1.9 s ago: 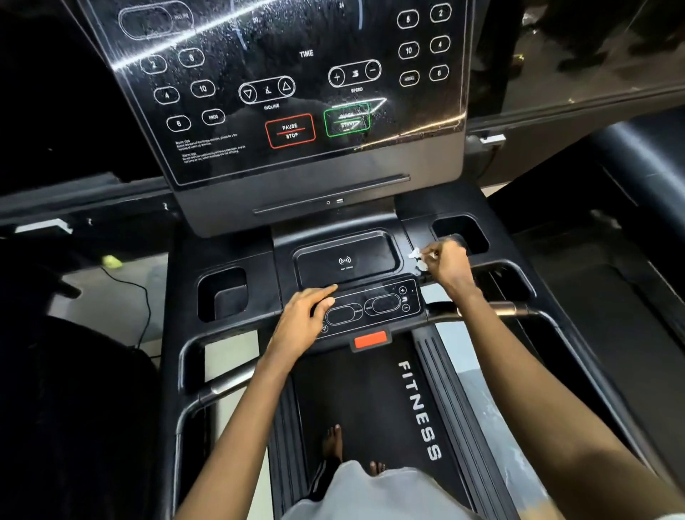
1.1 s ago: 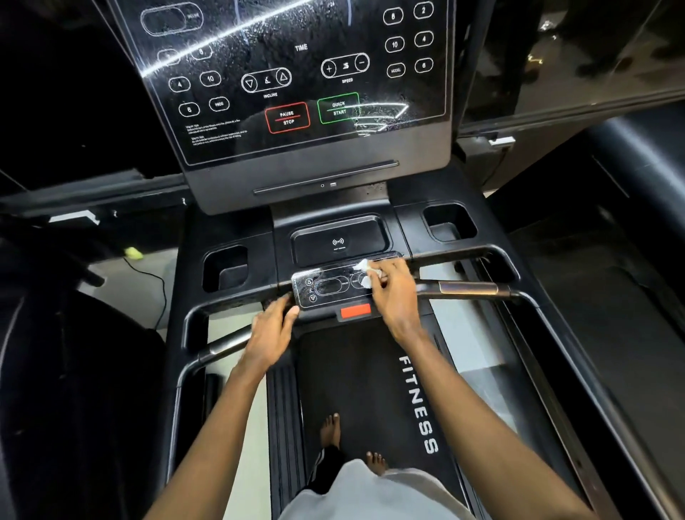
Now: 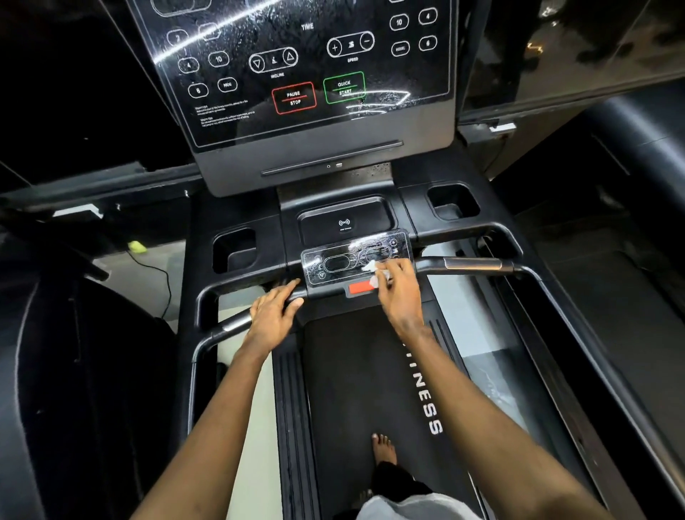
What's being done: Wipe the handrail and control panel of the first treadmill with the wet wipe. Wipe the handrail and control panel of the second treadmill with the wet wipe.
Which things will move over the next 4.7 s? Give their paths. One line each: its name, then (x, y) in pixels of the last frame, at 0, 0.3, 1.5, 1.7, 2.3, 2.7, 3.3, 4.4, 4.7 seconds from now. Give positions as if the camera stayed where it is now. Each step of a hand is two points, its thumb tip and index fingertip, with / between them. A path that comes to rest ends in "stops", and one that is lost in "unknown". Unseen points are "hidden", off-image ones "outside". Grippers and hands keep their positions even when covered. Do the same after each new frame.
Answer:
white wet wipe: (372, 272) (383, 286) outside hidden hidden hidden outside outside outside
left hand: (298, 300)/(294, 281) (301, 299)/(296, 282) outside outside outside outside outside outside outside
right hand: (381, 272)/(377, 272) (399, 288)/(394, 284) outside unknown

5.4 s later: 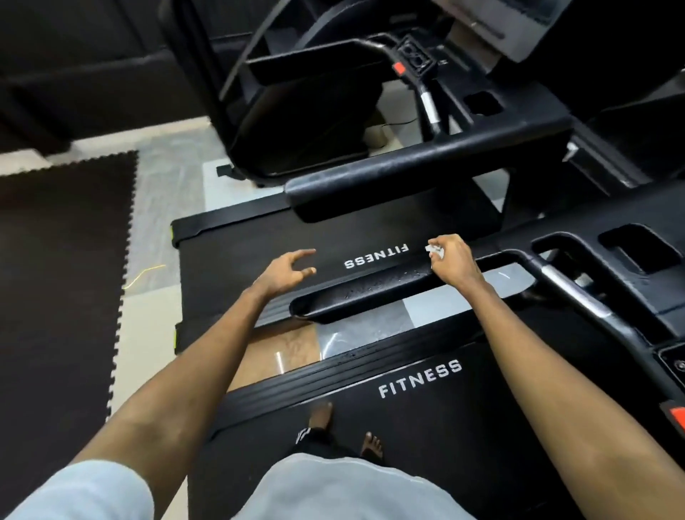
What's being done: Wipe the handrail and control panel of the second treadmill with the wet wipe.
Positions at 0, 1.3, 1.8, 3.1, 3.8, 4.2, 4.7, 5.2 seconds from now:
white wet wipe: (435, 251) (340, 280) (319, 284) (328, 286) (319, 288) (329, 277) (355, 279) (367, 276)
left hand: (314, 273)/(313, 254) (288, 305)/(292, 299) (277, 304)/(283, 302) (295, 301)/(300, 297) (303, 296)/(308, 292) (307, 295)/(313, 292) (318, 295)/(322, 285) (325, 298)/(327, 285)
right hand: (437, 257)/(433, 245) (346, 284)/(344, 276) (322, 290)/(322, 289) (330, 282)/(334, 285) (324, 283)/(328, 291) (325, 283)/(335, 284) (344, 297)/(366, 278) (355, 301)/(378, 279)

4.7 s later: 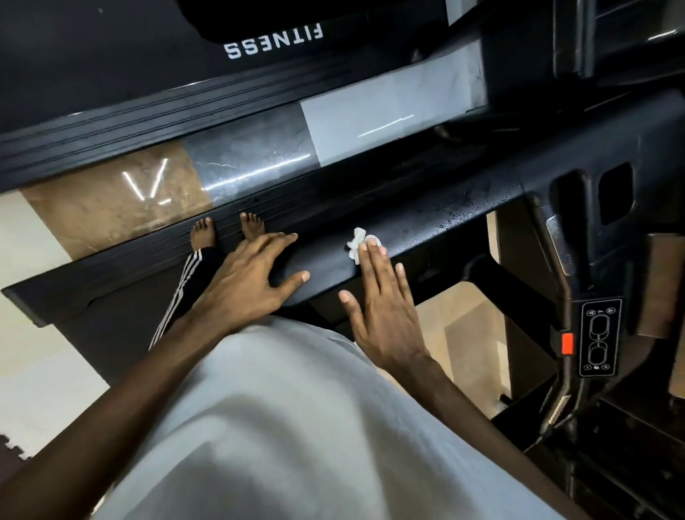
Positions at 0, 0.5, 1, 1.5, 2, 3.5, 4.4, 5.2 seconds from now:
white wet wipe: (362, 244) (378, 237) (409, 222) (372, 248) (399, 234) (382, 248) (374, 198) (369, 195)
left hand: (306, 272)/(295, 233) (317, 276)/(302, 232) (338, 286)/(320, 233) (339, 288)/(321, 234) (339, 287)/(321, 235) (356, 285)/(315, 237) (372, 273)/(331, 212) (380, 268)/(344, 208)
right hand: (353, 283)/(376, 242) (366, 286)/(392, 242) (399, 260)/(426, 224) (363, 294)/(376, 252) (373, 286)/(402, 242) (401, 284)/(383, 255) (390, 202)/(376, 192) (398, 198)/(379, 192)

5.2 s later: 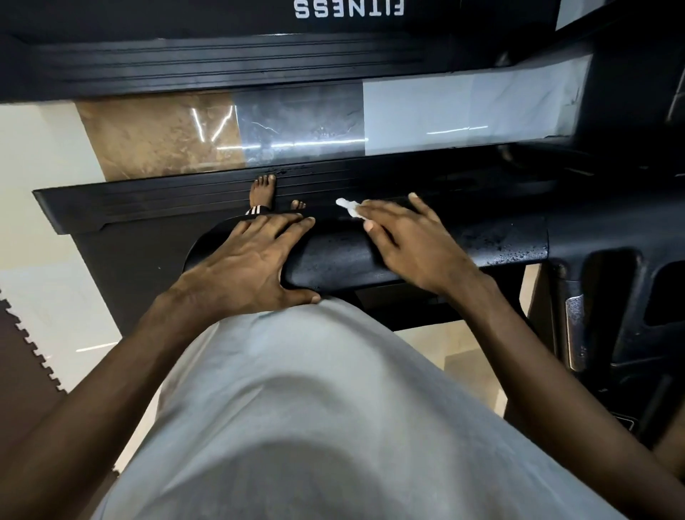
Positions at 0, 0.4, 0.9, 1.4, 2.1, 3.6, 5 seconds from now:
white wet wipe: (350, 207) (419, 232) (456, 237) (478, 239) (443, 210) (504, 189) (513, 267)
left hand: (322, 297)/(314, 213) (343, 294)/(340, 221) (359, 294)/(348, 219) (366, 295)/(356, 221) (369, 288)/(358, 207) (398, 281)/(399, 204) (408, 287)/(439, 240)
right hand: (381, 220)/(367, 206) (423, 275)/(433, 235) (426, 282)/(457, 240) (446, 278)/(484, 239) (426, 242)/(444, 206) (501, 195)/(517, 192) (480, 268)/(488, 256)

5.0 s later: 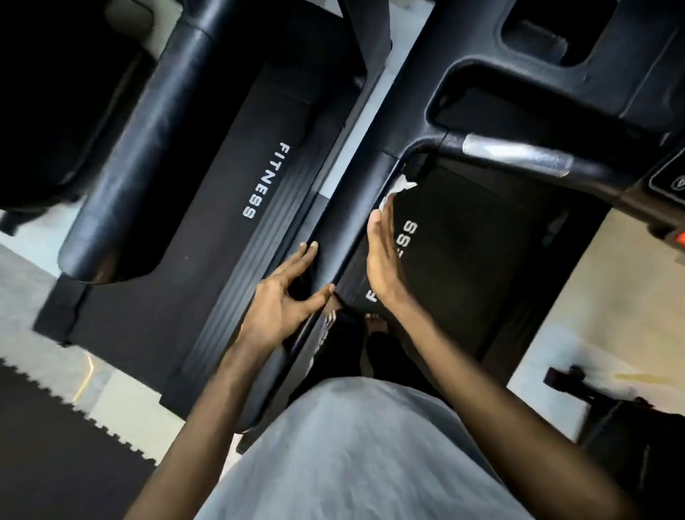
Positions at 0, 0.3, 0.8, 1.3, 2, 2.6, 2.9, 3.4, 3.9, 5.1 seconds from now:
white wet wipe: (398, 189) (382, 207) (396, 195) (375, 215) (382, 203) (392, 193) (376, 218) (367, 240) (344, 274) (357, 259)
left hand: (332, 290)/(316, 244) (337, 289)/(319, 246) (343, 276)/(346, 229) (342, 288)/(340, 242) (339, 283)/(342, 244) (344, 281)/(346, 244) (343, 283)/(343, 244) (328, 294)/(327, 256) (318, 319)/(317, 277) (303, 348)/(301, 307)
right hand: (369, 221)/(384, 203) (384, 225)/(384, 210) (389, 210)/(390, 198) (375, 226)/(378, 216) (386, 208)/(389, 201) (390, 201)/(390, 197) (374, 227)/(377, 216) (373, 236)/(372, 234) (348, 279)/(346, 272) (358, 267)/(356, 260)

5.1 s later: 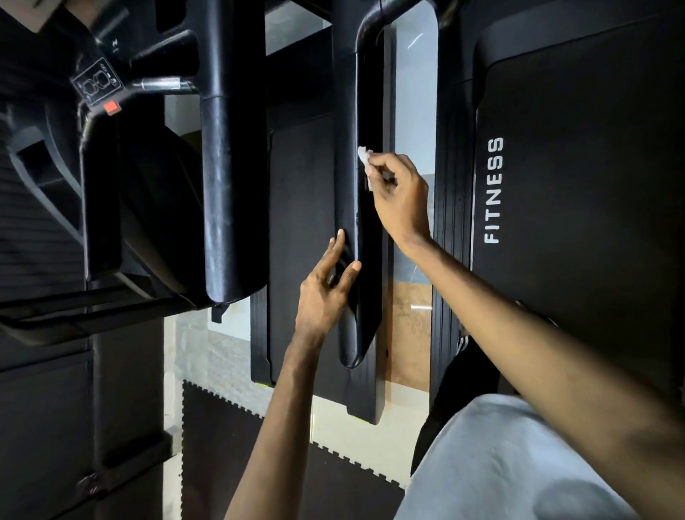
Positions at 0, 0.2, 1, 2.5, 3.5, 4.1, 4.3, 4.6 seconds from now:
white wet wipe: (366, 163) (355, 183) (383, 213) (354, 242) (387, 259) (365, 271) (351, 279) (355, 325)
left hand: (360, 265)/(344, 232) (360, 265)/(343, 233) (361, 265)/(344, 233) (357, 308)/(341, 281) (360, 325)/(344, 293) (348, 335)/(338, 309) (343, 338)/(337, 312) (336, 336)/(337, 315)
right hand: (371, 169)/(367, 165) (364, 189)/(358, 179) (381, 218)/(381, 211) (363, 237)/(358, 228) (384, 267)/(383, 261) (367, 275)/(366, 271) (359, 291)/(356, 281) (364, 335)/(362, 329)

